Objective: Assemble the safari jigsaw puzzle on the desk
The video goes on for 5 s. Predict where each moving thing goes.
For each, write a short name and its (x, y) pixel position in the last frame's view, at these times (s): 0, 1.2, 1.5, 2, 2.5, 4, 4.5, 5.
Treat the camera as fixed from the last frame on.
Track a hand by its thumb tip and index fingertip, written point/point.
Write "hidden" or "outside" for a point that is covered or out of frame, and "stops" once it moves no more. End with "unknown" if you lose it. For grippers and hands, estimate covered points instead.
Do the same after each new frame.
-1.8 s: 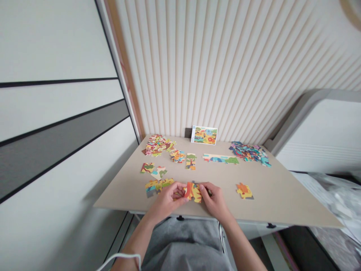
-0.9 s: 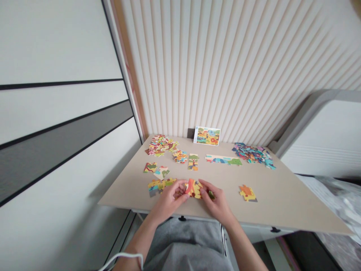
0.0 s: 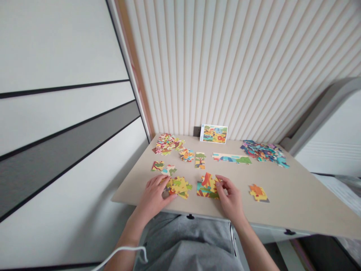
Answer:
orange and yellow tiger-striped puzzle piece: (210, 181) (208, 183) (215, 177) (212, 175) (188, 174) stops
green and yellow bush puzzle piece: (185, 190) (185, 190) (185, 190) (185, 190) (185, 190) (225, 191) stops
left hand: (173, 193)/(172, 179) (158, 186)/(157, 174) (156, 183)/(154, 172) (161, 181)/(160, 171) (162, 183)/(162, 174) (164, 184)/(163, 177) stops
right hand: (218, 183)/(216, 177) (217, 184)/(214, 178) (223, 180)/(223, 178) (219, 179)/(220, 179) (194, 178)/(192, 176) (232, 199)/(225, 190) (235, 200)/(226, 195) (231, 202)/(222, 197)

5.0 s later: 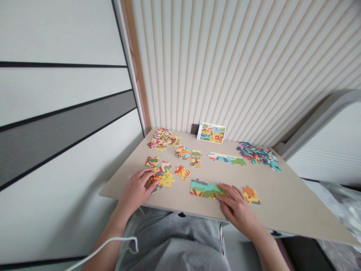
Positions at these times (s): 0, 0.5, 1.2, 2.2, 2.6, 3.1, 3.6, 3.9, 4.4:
grey, blue and yellow puzzle piece: (157, 187) (157, 187) (157, 187) (157, 187) (157, 187) (157, 187) (154, 183) (153, 183) (147, 180)
red, brown and yellow puzzle piece: (155, 177) (154, 176) (155, 176) (155, 177) (155, 177) (149, 172) (146, 171) stops
left hand: (157, 181)/(157, 174) (156, 180)/(157, 173) (157, 180)/(157, 174) (157, 181)/(157, 174) (157, 180)/(157, 174) (150, 175)/(148, 169) (154, 182)/(152, 172) (153, 191)/(153, 177) (146, 192)/(147, 176)
right hand: (224, 203)/(216, 197) (222, 202)/(214, 193) (218, 197)/(214, 194) (221, 197)/(216, 188) (220, 196)/(216, 189) (218, 198)/(214, 194) stops

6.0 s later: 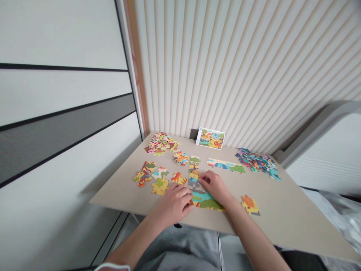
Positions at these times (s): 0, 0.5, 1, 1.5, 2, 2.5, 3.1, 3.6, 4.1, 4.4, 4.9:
left hand: (193, 205)/(195, 199) (187, 191)/(190, 185) (187, 190)/(191, 183) (187, 191)/(191, 183) (187, 190)/(191, 183) (186, 190)/(190, 182) (185, 191)/(191, 186) (188, 192)/(192, 186) (189, 194)/(191, 185) (189, 194)/(192, 185) (191, 199)/(197, 191)
right hand: (200, 180)/(199, 180) (196, 182)/(194, 179) (197, 183)/(195, 181) (196, 183)/(194, 182) (194, 185)/(191, 180) (195, 184)/(191, 178) (204, 205)/(202, 189) (205, 206)/(204, 191) (205, 204)/(204, 190) (206, 203)/(204, 191) (210, 204)/(207, 185)

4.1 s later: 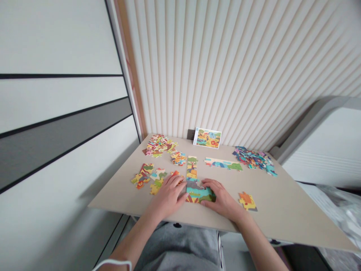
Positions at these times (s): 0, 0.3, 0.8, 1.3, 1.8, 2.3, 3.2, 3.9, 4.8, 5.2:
left hand: (187, 193)/(189, 185) (187, 194)/(190, 184) (189, 198)/(195, 189) (189, 198)/(196, 189) (189, 198)/(196, 192) (190, 198)/(197, 192) (190, 199)/(201, 195) stops
right hand: (204, 203)/(202, 189) (204, 201)/(201, 189) (208, 202)/(205, 183) (217, 205)/(213, 193) (207, 204)/(201, 195) (213, 204)/(207, 195) (211, 204)/(203, 198) (224, 203)/(218, 193) (218, 203)/(213, 198) (227, 199)/(221, 195)

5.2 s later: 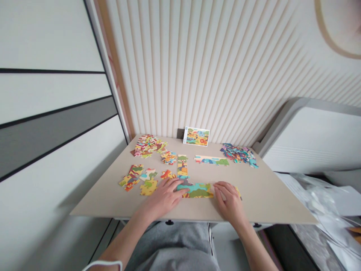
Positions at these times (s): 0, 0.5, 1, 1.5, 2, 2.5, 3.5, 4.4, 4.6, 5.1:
yellow puzzle piece with green leaves: (148, 187) (148, 187) (150, 188) (151, 188) (195, 199) (218, 190) stops
left hand: (180, 196)/(189, 191) (180, 196)/(185, 192) (160, 191)/(165, 179) (152, 193)/(151, 178) (198, 211)/(196, 185) (192, 203)/(196, 190) (192, 203)/(195, 192) (187, 199)/(191, 190) (163, 185)/(166, 177) (150, 183)/(152, 172)
right hand: (215, 192)/(210, 188) (226, 192)/(226, 186) (226, 192)/(225, 185) (232, 191)/(231, 181) (201, 201)/(200, 186) (221, 189)/(219, 183) (220, 189)/(218, 186) (235, 185)/(233, 180) stops

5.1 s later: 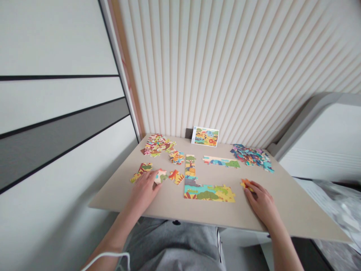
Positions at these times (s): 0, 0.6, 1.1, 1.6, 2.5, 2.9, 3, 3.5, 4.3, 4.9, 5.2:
white puzzle piece with green tree: (160, 176) (166, 183) (166, 188) (166, 188) (166, 188) (167, 190) (166, 190) (172, 192) stops
red, brown and yellow puzzle piece: (137, 177) (137, 177) (139, 181) (144, 182) stops
left hand: (159, 182)/(161, 171) (159, 183)/(160, 173) (144, 181)/(140, 171) (146, 188)/(144, 175) (146, 184)/(146, 173) (167, 196)/(167, 181) (167, 195)/(169, 181) (169, 196)/(173, 181) (168, 197)/(175, 185) stops

